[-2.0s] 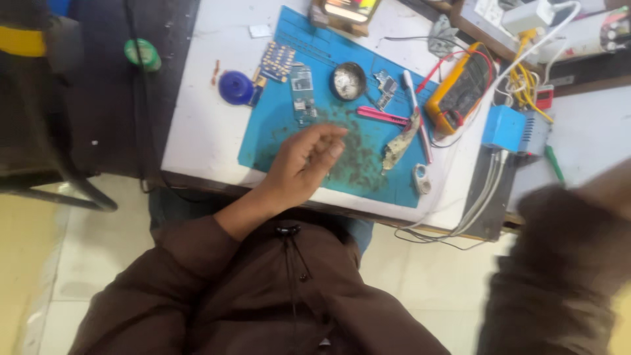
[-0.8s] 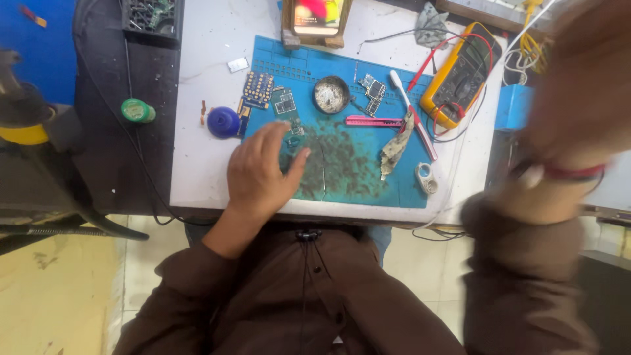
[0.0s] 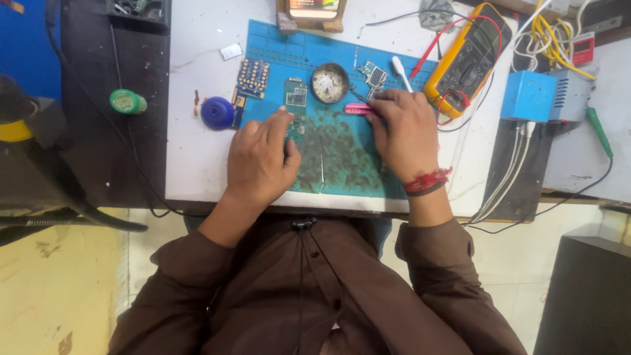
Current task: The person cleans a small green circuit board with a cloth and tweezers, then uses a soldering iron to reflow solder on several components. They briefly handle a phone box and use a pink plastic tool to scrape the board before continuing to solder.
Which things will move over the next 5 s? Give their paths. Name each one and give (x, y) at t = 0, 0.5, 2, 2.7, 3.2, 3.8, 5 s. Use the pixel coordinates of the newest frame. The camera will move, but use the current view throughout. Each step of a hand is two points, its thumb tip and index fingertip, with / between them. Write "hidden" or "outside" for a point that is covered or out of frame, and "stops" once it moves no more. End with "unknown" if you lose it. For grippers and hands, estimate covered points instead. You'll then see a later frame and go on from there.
pink utility knife: (359, 109) (355, 117) (357, 141) (354, 140) (348, 142) stops
left hand: (293, 143)/(288, 115) (295, 141)/(288, 110) (290, 150)/(298, 128) stops
right hand: (372, 116)/(373, 105) (374, 124)/(363, 107) (338, 127)/(342, 123) (334, 127)/(336, 123) stops

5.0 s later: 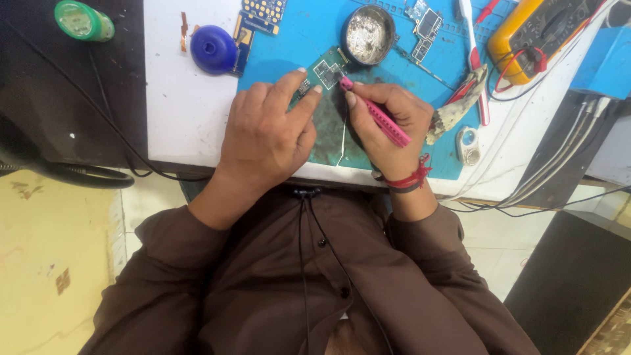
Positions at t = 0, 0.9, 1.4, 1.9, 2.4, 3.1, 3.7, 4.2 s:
small green circuit board: (320, 76) (322, 78) (331, 79) hidden hidden (322, 92) (319, 87) (321, 87)
pink utility knife: (375, 111) (376, 113) (407, 71) (393, 75) (395, 73) (392, 118) (351, 128) (352, 127)
left hand: (305, 117)/(317, 89) (305, 116)/(317, 88) (325, 117)/(333, 74) (360, 121)/(347, 60) (363, 123)/(346, 63) (317, 121)/(313, 90) stops
right hand: (354, 95)/(359, 85) (355, 96)/(359, 88) (381, 54)/(390, 44) (364, 60)/(371, 49) (371, 56)/(375, 50) (375, 107)/(382, 91) (339, 127)/(339, 110) (340, 128)/(340, 109)

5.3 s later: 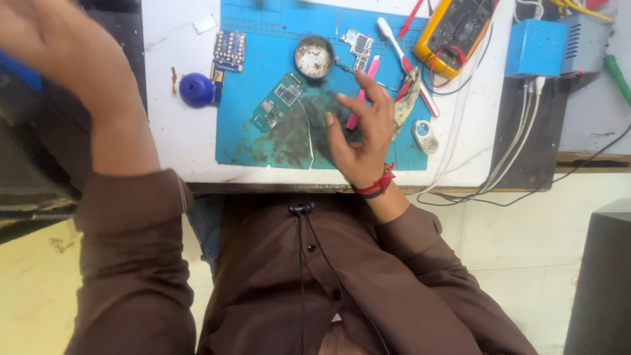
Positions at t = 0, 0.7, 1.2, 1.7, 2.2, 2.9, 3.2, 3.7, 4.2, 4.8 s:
small green circuit board: (278, 102) (278, 102) (278, 102) (281, 84) stops
soldering iron: hidden (390, 109) (380, 165) (361, 136) (356, 139) stops
left hand: outside (358, 238)/(371, 191) (297, 135)/(294, 122) (301, 124)/(295, 106) stops
right hand: (332, 116)/(342, 95) (378, 92)/(384, 73) (360, 145)/(365, 142) (335, 118)/(343, 112) (332, 119)/(339, 115) stops

